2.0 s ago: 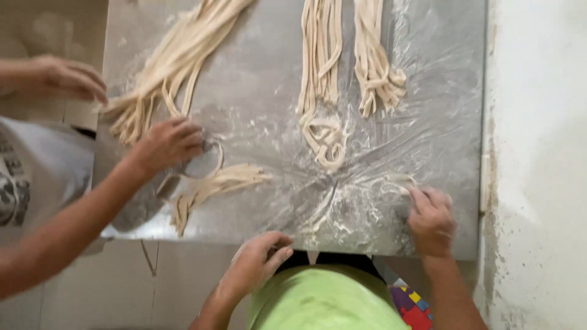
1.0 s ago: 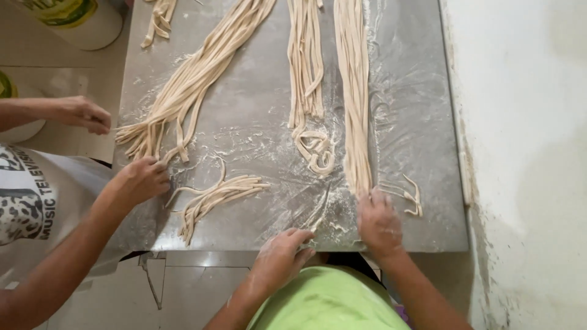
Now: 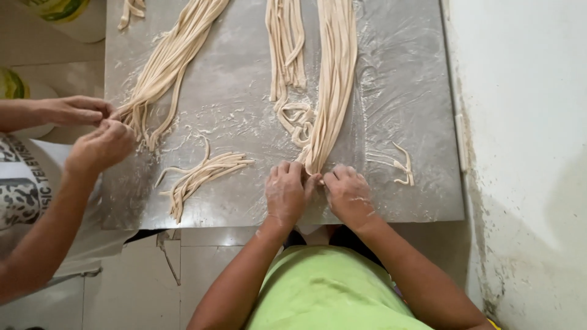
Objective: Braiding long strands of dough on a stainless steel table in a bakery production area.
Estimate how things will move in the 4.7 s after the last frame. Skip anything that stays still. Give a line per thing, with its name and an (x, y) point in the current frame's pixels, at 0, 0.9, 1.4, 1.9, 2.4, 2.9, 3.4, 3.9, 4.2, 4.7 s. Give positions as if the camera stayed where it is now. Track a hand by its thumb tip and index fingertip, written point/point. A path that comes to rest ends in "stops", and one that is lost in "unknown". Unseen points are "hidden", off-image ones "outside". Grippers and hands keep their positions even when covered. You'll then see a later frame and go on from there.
left hand: (317, 178)/(302, 179) (331, 181)/(318, 182) (397, 107)/(396, 110) (357, 200)/(356, 199) (361, 210)/(361, 200) (357, 203)/(355, 189) (355, 197)/(350, 184) (355, 175)/(358, 171) (349, 185)/(351, 172) (338, 183)/(336, 178)
right hand: (324, 188)/(329, 180) (330, 198)/(335, 197) (393, 141)/(406, 135) (361, 200)/(358, 200) (358, 201)/(359, 196) (362, 205)/(369, 182) (375, 195)/(389, 171) (439, 184)/(437, 175) (383, 199)/(380, 173) (339, 175)/(335, 173)

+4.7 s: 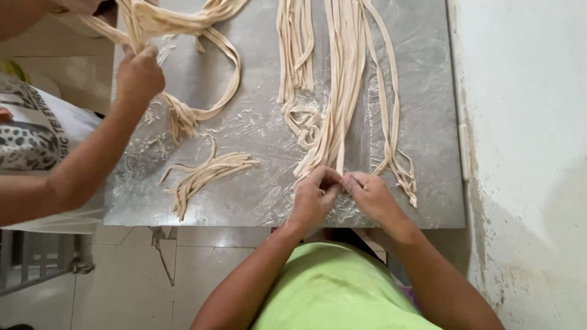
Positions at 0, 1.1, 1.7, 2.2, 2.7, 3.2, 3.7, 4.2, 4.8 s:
left hand: (343, 186)/(342, 181) (360, 189)/(359, 185) (324, 178)/(319, 178) (335, 189)/(333, 181) (337, 197)/(335, 191) (331, 200)/(325, 198) (352, 208)/(349, 191) (356, 206)/(348, 183) (366, 181)/(368, 181)
right hand: (344, 178)/(340, 177) (424, 206)/(422, 201) (341, 206)/(353, 180) (333, 197)/(333, 189) (359, 200)/(357, 195) (370, 199)/(377, 182) (357, 200)/(367, 182) (357, 204)/(367, 179) (457, 189)/(456, 182)

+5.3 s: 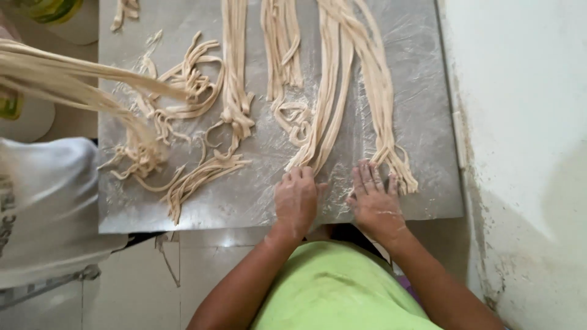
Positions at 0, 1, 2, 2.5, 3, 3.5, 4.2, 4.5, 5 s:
left hand: (324, 186)/(313, 181) (307, 198)/(304, 193) (343, 155)/(342, 149) (346, 184)/(343, 178) (313, 180)/(309, 181) (314, 196)/(314, 188) (339, 192)/(334, 187) (338, 192)/(337, 187) (355, 168)/(356, 167)
right hand: (347, 199)/(353, 170) (312, 195)/(317, 193) (447, 164)/(458, 151) (400, 187)/(407, 171) (326, 189)/(331, 174) (320, 192)/(320, 188) (340, 192)/(336, 191) (340, 193)/(337, 193) (463, 179)/(464, 172)

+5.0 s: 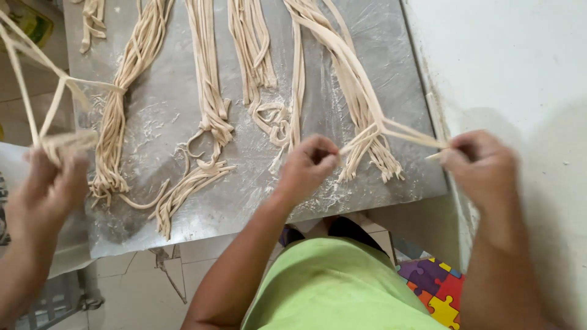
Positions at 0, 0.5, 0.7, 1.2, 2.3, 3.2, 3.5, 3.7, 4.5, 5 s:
left hand: (334, 159)/(335, 158) (319, 176)/(309, 173) (302, 181)/(290, 180) (303, 191)/(299, 190) (305, 175)/(300, 170) (302, 182)/(296, 183) (326, 185)/(321, 178) (329, 186)/(327, 177) (367, 169)/(346, 153) (352, 153)/(351, 158)
right hand: (439, 156)/(440, 150) (343, 178)/(350, 145) (333, 185)/(342, 151) (298, 183)/(298, 182) (342, 156)/(343, 157) (333, 194)/(344, 160) (316, 183)/(317, 176) (325, 183)/(325, 179) (390, 169)/(404, 152) (373, 163)/(383, 149)

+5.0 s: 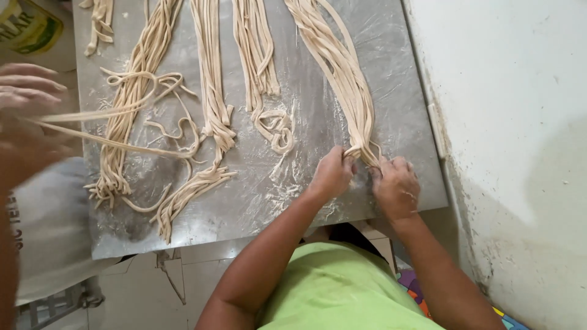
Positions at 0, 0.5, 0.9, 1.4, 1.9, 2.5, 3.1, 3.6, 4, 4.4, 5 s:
bundle of long dough strands: (349, 82) (343, 69) (337, 66) (302, 77) (282, 93) (264, 101) (280, 130) (286, 119) (281, 113) (281, 91) (297, 177)
left hand: (352, 163)/(351, 167) (355, 157)/(352, 169) (331, 147)/(333, 162) (126, 175)/(130, 149) (8, 201)/(17, 196) (88, 207)/(86, 172) (241, 195)/(231, 178) (270, 169)/(268, 175) (263, 165)/(269, 179) (124, 167)/(142, 167) (188, 209)/(199, 203)
right hand: (373, 173)/(383, 159) (356, 162)/(373, 144) (367, 163)/(366, 163) (466, 112)/(457, 120) (476, 86)/(479, 67) (413, 117)/(404, 99) (413, 144)/(410, 137) (303, 169)/(309, 133) (290, 165)/(295, 123) (433, 89)/(429, 63) (408, 183)/(404, 169)

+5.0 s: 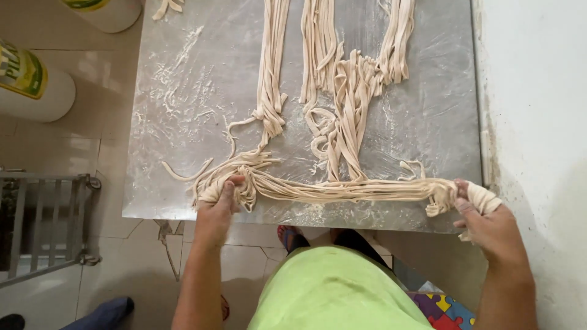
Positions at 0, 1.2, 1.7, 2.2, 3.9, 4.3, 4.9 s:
bundle of long dough strands: (349, 174) (351, 156) (343, 141) (333, 165) (339, 132) (342, 165) (348, 165)
left hand: (235, 185)/(245, 182) (297, 174)/(300, 180) (166, 162)/(170, 175) (234, 196)/(246, 202) (100, 200)/(105, 192) (230, 174)/(239, 180) (235, 227)/(256, 226)
right hand: (459, 201)/(455, 187) (381, 186)/(378, 148) (552, 125)/(551, 115) (457, 172)/(454, 155) unknown

